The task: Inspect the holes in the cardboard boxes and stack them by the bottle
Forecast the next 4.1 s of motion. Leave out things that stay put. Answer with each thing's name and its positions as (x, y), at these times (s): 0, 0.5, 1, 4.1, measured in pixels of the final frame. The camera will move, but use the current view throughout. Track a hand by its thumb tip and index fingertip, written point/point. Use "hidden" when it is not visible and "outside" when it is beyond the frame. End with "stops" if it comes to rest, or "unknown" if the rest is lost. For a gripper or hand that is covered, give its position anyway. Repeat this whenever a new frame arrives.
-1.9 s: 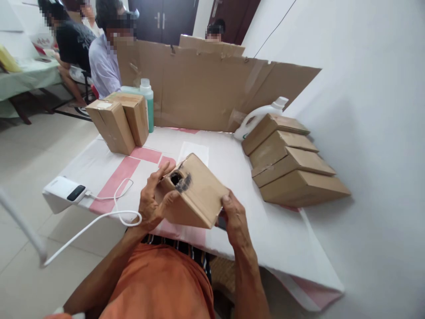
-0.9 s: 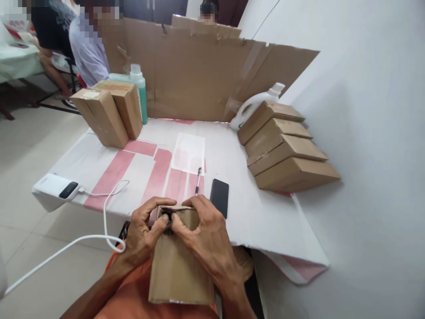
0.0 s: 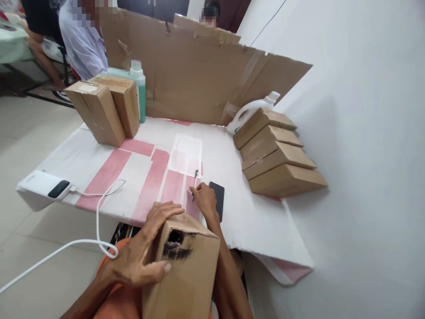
cardboard box with a black-marked square hole: (183, 270) (187, 244) (185, 248) (164, 242)
black and clear pen: (195, 185) (263, 223) (234, 235) (190, 176)
black smartphone: (217, 200) (217, 200) (217, 200) (205, 243)
left hand: (174, 266)/(182, 212) (176, 228)/(175, 195) (175, 229)/(174, 197) (158, 220)/(161, 199)
right hand: (193, 188)/(195, 192) (229, 208)/(227, 207) (194, 226)/(190, 225) (233, 231)/(186, 236)

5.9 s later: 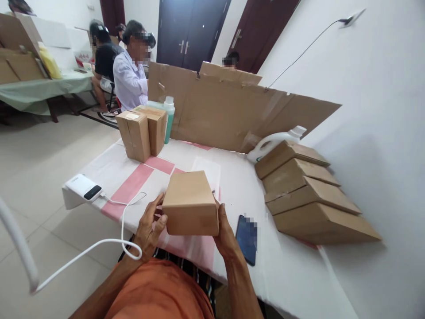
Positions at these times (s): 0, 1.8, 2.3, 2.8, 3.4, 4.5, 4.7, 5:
cardboard box with a black-marked square hole: (190, 204) (124, 149) (120, 146) stops
slim cardboard box with a ringed hole: (322, 225) (322, 225) (322, 225) (323, 222) (274, 190) (177, 184) (184, 181) (194, 184)
left hand: (165, 214)/(164, 194) (126, 156)/(116, 158) (180, 170)/(159, 157) (252, 197)/(240, 180) (258, 206)/(242, 183) (186, 214)/(179, 188) (188, 209)/(185, 181) (180, 182)/(183, 171)
right hand: (224, 202)/(210, 191) (130, 171)/(137, 160) (290, 232)/(295, 230) (380, 243)/(342, 229) (282, 210)/(277, 200) (204, 196)/(194, 194) (207, 202)/(200, 195) (215, 204)/(217, 189)

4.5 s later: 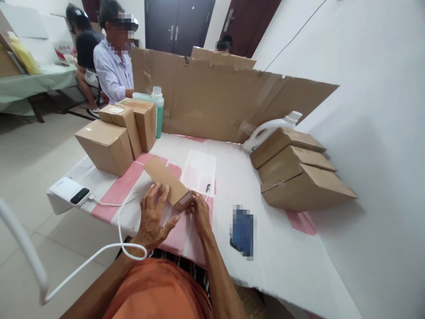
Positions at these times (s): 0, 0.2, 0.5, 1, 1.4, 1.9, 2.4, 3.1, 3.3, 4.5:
slim cardboard box with a ringed hole: (168, 182) (175, 178) (185, 181) (173, 211) (183, 220) (180, 231) (179, 227) (188, 227) (194, 224) (196, 224)
black and clear pen: (207, 190) (207, 190) (207, 190) (207, 190) (207, 190) (207, 190) (207, 190) (219, 196) (234, 197) (227, 206)
left hand: (178, 214)/(169, 188) (180, 208)/(174, 179) (170, 181)/(173, 169) (160, 185)/(158, 191) (171, 198)/(170, 187) (175, 199)/(177, 190) (179, 196)/(183, 192) (181, 231)/(168, 196) (188, 228)/(175, 194) (189, 227)/(178, 195)
right hand: (197, 192)/(188, 190) (200, 199)/(194, 192) (207, 201)/(210, 184) (190, 191)/(187, 197) (195, 197)/(198, 193) (185, 200)/(187, 196) (184, 197)/(187, 191) (214, 193)/(220, 201) (227, 194)/(227, 197) (215, 199)/(213, 203)

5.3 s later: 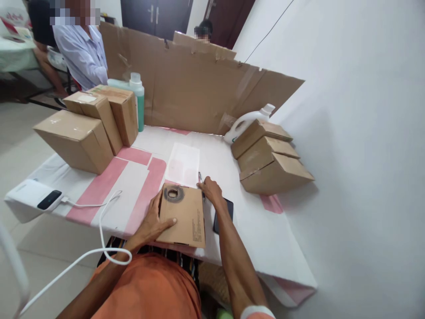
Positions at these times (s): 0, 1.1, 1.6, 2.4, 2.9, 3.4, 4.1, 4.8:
slim cardboard box with a ringed hole: (181, 214) (173, 215) (171, 217) (169, 220) (181, 216) (178, 219) (148, 207) (92, 162)
black smartphone: (224, 215) (191, 201) (182, 201) (181, 203) (227, 220) (225, 221) (221, 221) (221, 221)
left hand: (174, 218)/(160, 190) (175, 218)/(162, 189) (168, 212)/(163, 190) (168, 211)/(163, 188) (174, 220)/(162, 190) (167, 237)/(158, 205) (144, 194)/(130, 176) (80, 168)/(44, 158)
right hand: (199, 184)/(204, 184) (196, 199)/(183, 198) (195, 196)/(172, 197) (191, 197)/(174, 196) (237, 208)/(231, 221) (225, 224)/(231, 218) (164, 213)/(181, 186) (107, 187)/(126, 158)

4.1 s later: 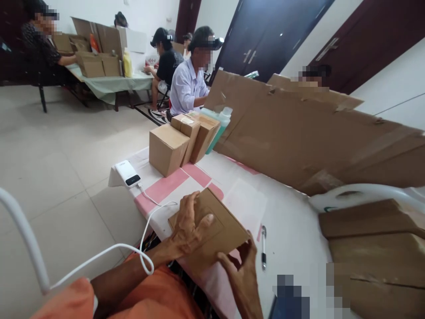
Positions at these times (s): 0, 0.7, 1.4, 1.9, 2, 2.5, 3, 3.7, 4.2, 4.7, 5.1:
slim cardboard box with a ringed hole: (211, 230) (188, 168) (167, 163) (157, 161) (157, 161) (157, 161) (160, 159) (162, 160) (154, 156) stops
left hand: (212, 216)/(202, 191) (179, 169)/(159, 152) unknown
right hand: (222, 246)/(245, 227) (188, 193)/(210, 175) (182, 188)/(189, 180) (239, 241)/(235, 237) (255, 257)/(250, 254) (199, 208)/(206, 200) (163, 173)/(174, 164) (163, 176)/(176, 164) (171, 188)/(180, 176) (170, 186)/(170, 182) outside

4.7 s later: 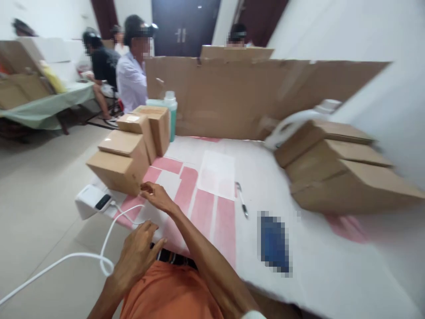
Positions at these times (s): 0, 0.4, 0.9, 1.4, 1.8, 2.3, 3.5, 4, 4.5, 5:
taped cardboard box: (352, 189) (352, 189) (346, 187) (345, 186) (230, 173) (206, 181) (208, 197) (211, 198) (211, 198) (219, 214)
left hand: (162, 236)/(161, 231) (223, 243)/(222, 241) (290, 207)/(284, 202) (334, 184)/(309, 174) (214, 197)/(203, 177) (182, 173)/(189, 172) (187, 164)/(194, 166) (184, 184)/(182, 179) (176, 190)/(181, 181) (171, 212)/(182, 211)
right hand: (140, 192)/(138, 189) (333, 212)/(341, 213) (424, 196)/(379, 192) (392, 214)/(346, 194) (249, 197)/(237, 182) (219, 202)/(214, 196) unknown

